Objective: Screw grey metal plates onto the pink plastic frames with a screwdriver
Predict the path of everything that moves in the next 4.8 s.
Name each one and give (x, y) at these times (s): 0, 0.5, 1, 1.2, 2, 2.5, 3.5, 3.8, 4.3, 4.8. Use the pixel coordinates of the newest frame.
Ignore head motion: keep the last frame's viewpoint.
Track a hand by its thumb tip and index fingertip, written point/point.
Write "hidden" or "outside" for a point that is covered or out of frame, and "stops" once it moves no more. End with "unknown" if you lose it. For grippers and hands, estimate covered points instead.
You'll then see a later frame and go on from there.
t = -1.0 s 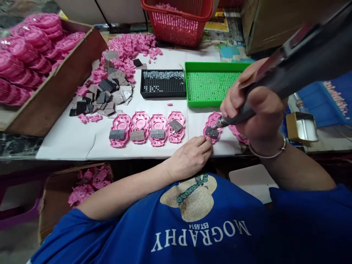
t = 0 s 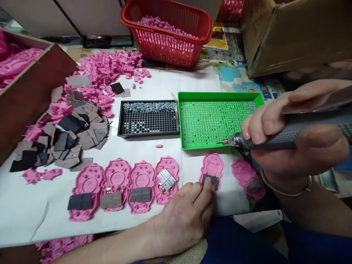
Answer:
grey electric screwdriver: (297, 131) (288, 132) (306, 139) (309, 153) hidden hidden hidden hidden hidden (346, 207)
pink plastic frame with dark plate: (211, 172) (211, 172) (211, 178) (211, 177) (211, 182) (211, 182) (211, 179) (213, 177) (242, 202) (242, 202)
pink plastic frame: (167, 180) (167, 180) (167, 180) (167, 180) (167, 180) (167, 180) (167, 180) (167, 180) (168, 182) (180, 177)
grey metal plate: (166, 180) (166, 180) (166, 180) (166, 180) (166, 180) (166, 180) (166, 180) (166, 180) (168, 183) (181, 178)
left hand: (211, 204)/(215, 190) (212, 205)/(214, 191) (212, 205)/(214, 188) (212, 204)/(214, 188) (211, 203)/(214, 188) (212, 204)/(213, 188) (212, 202)/(212, 189) (215, 197)/(212, 189) (160, 192)/(173, 180) (177, 186)/(186, 179)
right hand: (301, 131)/(301, 100) (277, 132)/(278, 117) unknown

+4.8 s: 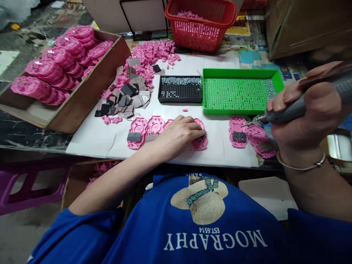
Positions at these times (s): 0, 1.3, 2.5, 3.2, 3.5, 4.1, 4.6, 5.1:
grey electric screwdriver: (313, 99) (336, 87) (326, 89) (316, 96) (306, 96) (332, 67) outside (317, 27)
grey metal plate: (200, 136) (199, 132) (203, 150) (198, 149) (201, 140) (200, 141) (207, 142) (207, 142)
left hand: (197, 136)/(203, 135) (195, 132)/(199, 128) (203, 148)/(202, 149) (197, 157)/(202, 151) (199, 146)/(202, 141) (198, 146)/(201, 142) (205, 147)/(209, 144) (204, 147)/(210, 143)
right hand: (307, 86)/(318, 72) (313, 83)/(315, 69) (300, 91)/(303, 72) (301, 93)/(301, 76) (294, 91)/(294, 73) unknown

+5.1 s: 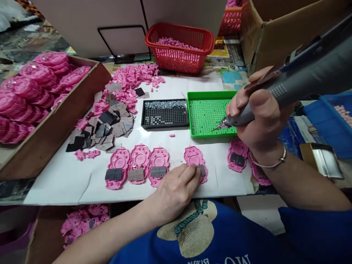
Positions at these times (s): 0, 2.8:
left hand: (196, 180)/(202, 173) (202, 177)/(199, 175)

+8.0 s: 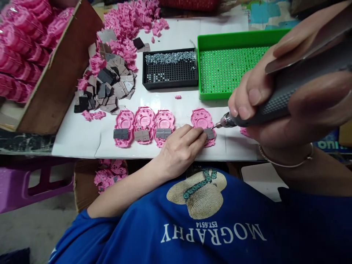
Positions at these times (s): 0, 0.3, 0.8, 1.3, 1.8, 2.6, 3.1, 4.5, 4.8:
pink plastic frame: (203, 127) (203, 127) (203, 127) (210, 128) (211, 127) (211, 127) (211, 129) stops
grey metal plate: (207, 133) (207, 134) (206, 135) (214, 135) stops
left hand: (205, 142)/(208, 137) (205, 141)/(207, 138) (205, 141)/(207, 139) (210, 141)/(214, 139) (207, 142)/(214, 138) (208, 141)/(213, 139) (207, 139)/(216, 128) (206, 138)/(216, 124) (208, 141)/(213, 140)

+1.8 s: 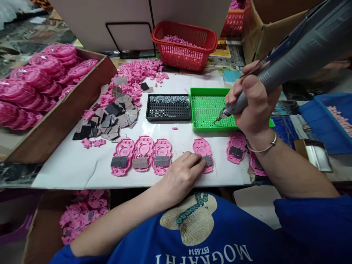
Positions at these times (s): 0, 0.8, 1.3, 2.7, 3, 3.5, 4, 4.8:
grey electric screwdriver: (289, 62) (285, 70) (281, 130) (286, 151) (330, 71) (310, 59) (309, 59) (316, 58)
left hand: (200, 169)/(206, 165) (201, 167)/(206, 166) (200, 166)/(207, 157) (200, 165)/(207, 153) (202, 167)/(206, 167) (200, 167)/(206, 167) (202, 167)/(206, 167) (204, 169)/(208, 147)
right hand: (244, 77)/(246, 71) (238, 83)/(244, 76) unknown

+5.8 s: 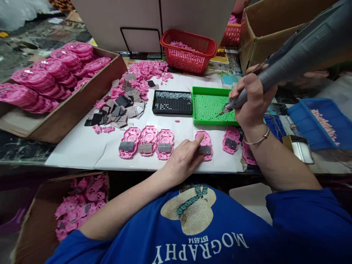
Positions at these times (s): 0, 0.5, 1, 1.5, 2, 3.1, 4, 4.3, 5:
grey electric screwdriver: (289, 60) (282, 65) (287, 63) (264, 105) (257, 126) (246, 126) (290, 91) (299, 55) (286, 64)
left hand: (201, 155)/(207, 134) (201, 155)/(207, 135) (201, 155)/(206, 134) (200, 155)/(202, 128) (201, 155)/(203, 129) (202, 155)/(203, 131) (202, 155)/(208, 136) (206, 161)/(209, 153) (204, 161)/(207, 153)
right hand: (247, 75)/(251, 72) (239, 81)/(245, 76) (240, 79)/(245, 75) (256, 96)/(249, 95) (232, 136)/(231, 121) (223, 136)/(222, 124) (273, 85)/(267, 81) (248, 74)/(254, 70) (244, 79)/(246, 79)

